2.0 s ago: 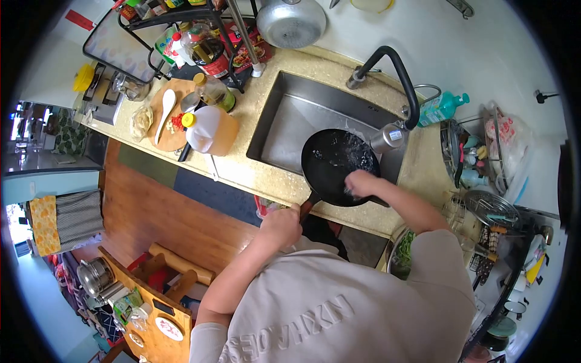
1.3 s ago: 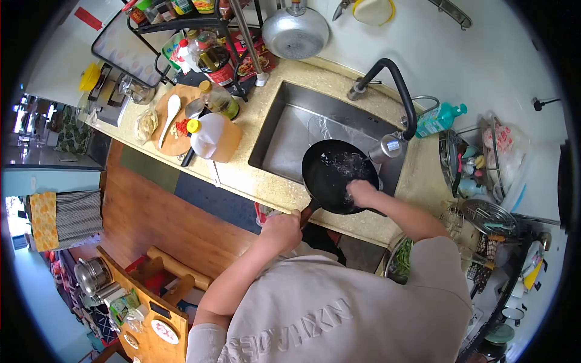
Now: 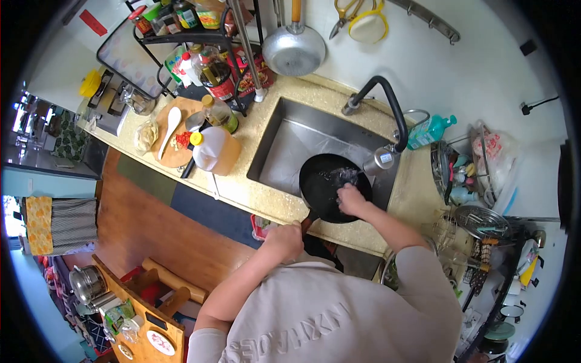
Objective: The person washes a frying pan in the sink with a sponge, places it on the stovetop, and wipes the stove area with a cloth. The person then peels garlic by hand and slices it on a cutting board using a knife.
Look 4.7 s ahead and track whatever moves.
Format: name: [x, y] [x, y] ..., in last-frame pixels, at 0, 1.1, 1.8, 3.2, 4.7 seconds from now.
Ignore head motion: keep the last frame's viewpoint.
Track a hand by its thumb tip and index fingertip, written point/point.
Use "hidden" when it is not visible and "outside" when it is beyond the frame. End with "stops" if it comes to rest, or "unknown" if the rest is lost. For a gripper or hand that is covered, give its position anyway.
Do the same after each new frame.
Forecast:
black frying pan with wooden handle: [335, 188] [329, 192] [340, 193] [339, 189] [314, 152]
dark gray scrubbing sponge: [341, 198] hidden [450, 45] [458, 41] [446, 48]
left hand: [308, 235]/[292, 232] [304, 239]/[293, 230] [303, 241]/[293, 230] [304, 238]/[293, 227] [294, 216]/[293, 211]
right hand: [343, 205]/[341, 199] [319, 122]/[317, 120] [449, 57]/[450, 53] [457, 50]/[458, 45] [366, 104]/[371, 94]

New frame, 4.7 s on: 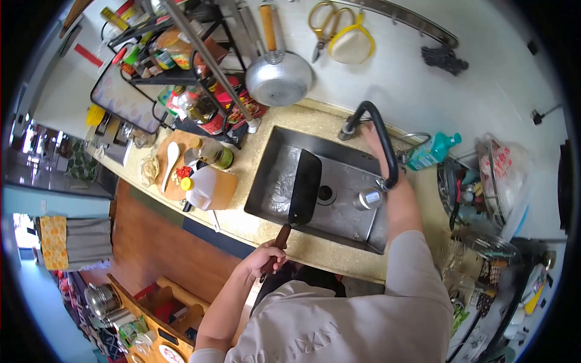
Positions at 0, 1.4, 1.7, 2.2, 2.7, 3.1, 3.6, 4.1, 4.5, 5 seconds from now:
black frying pan with wooden handle: [304, 189] [236, 275] [189, 313] [145, 299] [120, 269] [95, 211] [108, 134] [118, 119] [112, 121] [113, 121]
left hand: [284, 254]/[284, 249] [223, 344]/[228, 333] outside/[203, 357] [170, 345]/[165, 338] [139, 316]/[136, 310] [103, 263]/[101, 255] [98, 181]/[98, 175] [103, 160]/[103, 156] [100, 158]/[103, 157] [100, 150]/[100, 145]
right hand: [362, 127]/[368, 115] [340, 233]/[339, 229] [300, 265]/[308, 252] [251, 280]/[254, 280] [202, 272]/[207, 267] [186, 251]/[192, 247] [158, 229]/[164, 225] [102, 173]/[106, 173] [93, 160]/[101, 155] [97, 164]/[103, 156]

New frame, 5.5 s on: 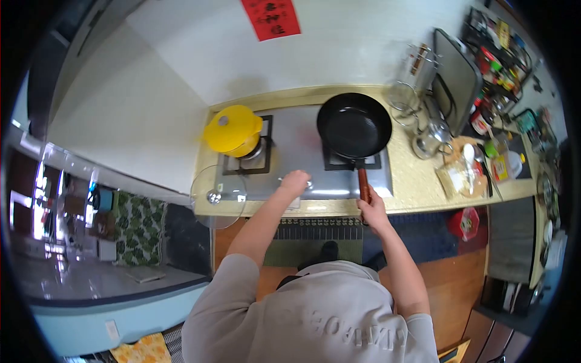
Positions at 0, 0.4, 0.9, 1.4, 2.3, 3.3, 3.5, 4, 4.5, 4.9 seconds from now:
white cloth: [294, 202] [294, 202] [294, 202] [294, 202] [309, 223] [309, 218] [303, 216] [301, 226] [299, 230] [305, 230]
left hand: [306, 186]/[305, 182] [306, 185]/[305, 182] [313, 181]/[306, 181] [313, 182]/[304, 182] [296, 207]/[303, 212] [304, 217]/[308, 219] [297, 215]/[302, 210] [308, 230]/[310, 220] [293, 209]/[299, 204] [297, 210]/[306, 207]
right hand: [358, 201]/[364, 183] [374, 193]/[377, 188] [387, 200]/[383, 200] [381, 199]/[376, 199] [341, 227]/[342, 217] [319, 222]/[322, 216] [305, 221]/[306, 216] [302, 226]/[297, 221] [294, 210]/[281, 207] [288, 208]/[283, 207]

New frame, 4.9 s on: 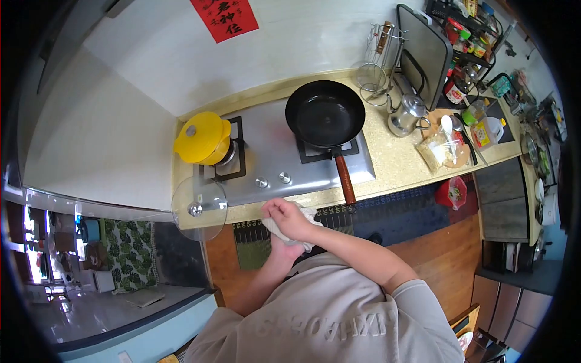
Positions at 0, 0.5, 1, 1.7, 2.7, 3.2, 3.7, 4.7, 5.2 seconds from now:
white cloth: [290, 229] [290, 216] [243, 193] [268, 173] [269, 185] [254, 186] [357, 242] [396, 168] [396, 168]
left hand: [279, 211]/[287, 205] [282, 211]/[294, 203] [240, 191]/[244, 188] [268, 184]/[264, 180] [261, 188]/[269, 180] [250, 195]/[257, 185] [353, 241]/[363, 236] [471, 237]/[473, 232] [507, 206]/[508, 206]
right hand: [269, 209]/[264, 210] [292, 217]/[291, 205] [328, 257]/[324, 244] [371, 254]/[372, 251] [370, 258]/[371, 256] [374, 262]/[375, 262] [386, 276]/[386, 276] [436, 279]/[434, 280] [471, 256]/[468, 258]

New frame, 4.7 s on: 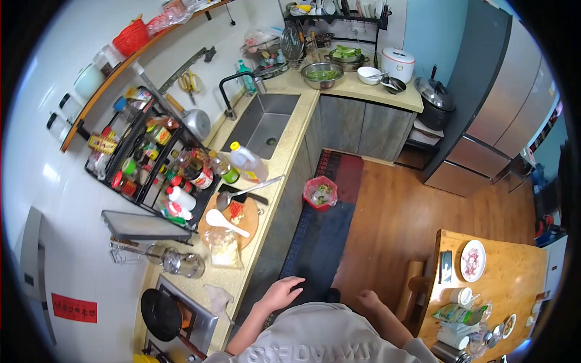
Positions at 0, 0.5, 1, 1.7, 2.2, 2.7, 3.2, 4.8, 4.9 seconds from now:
left hand: [300, 288]/[302, 278] [316, 198]/[319, 192] [338, 159]/[339, 156] [335, 139]/[329, 136] [290, 189]/[284, 187] [270, 227]/[264, 226] [255, 196]/[250, 199] [247, 247]/[235, 254] [240, 246]/[223, 254]
right hand: [357, 297]/[359, 296] [364, 244]/[367, 244] [378, 204]/[379, 204] [343, 119]/[340, 119] [259, 76]/[255, 77] [202, 21]/[198, 19] outside [189, 24]/[190, 22] [208, 45]/[208, 44]

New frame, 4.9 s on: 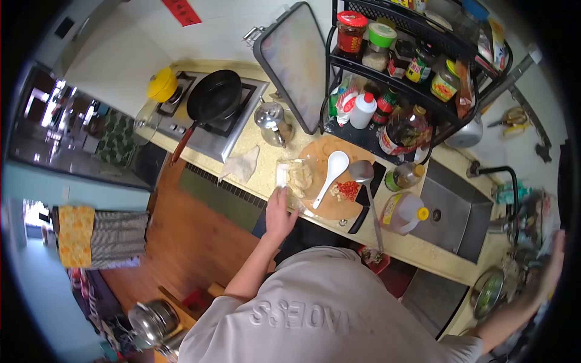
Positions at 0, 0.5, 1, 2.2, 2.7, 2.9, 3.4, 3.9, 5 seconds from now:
metal spatula: [370, 199] [370, 199] [370, 199] [370, 199] [369, 197] [368, 197] [379, 202] [247, 142] [222, 108]
clear plastic bag of pale food: [294, 176] [292, 158] stops
garlic clove: hidden hidden [309, 207] [293, 217] hidden hidden hidden hidden hidden
left hand: [299, 210]/[288, 190] [289, 179]/[296, 157] [305, 211]/[310, 200] [299, 222]/[300, 217] [340, 224]/[339, 225] [357, 239]/[345, 232] [352, 238]/[347, 234] [262, 160]/[263, 163] [266, 202]/[268, 201]
right hand: [559, 225]/[560, 222] [332, 249]/[339, 249] [318, 210]/[322, 211] [349, 212]/[352, 210] [378, 239]/[384, 233] [376, 241]/[382, 234] [372, 249]/[377, 246] [279, 195]/[285, 180] [362, 221]/[372, 218]

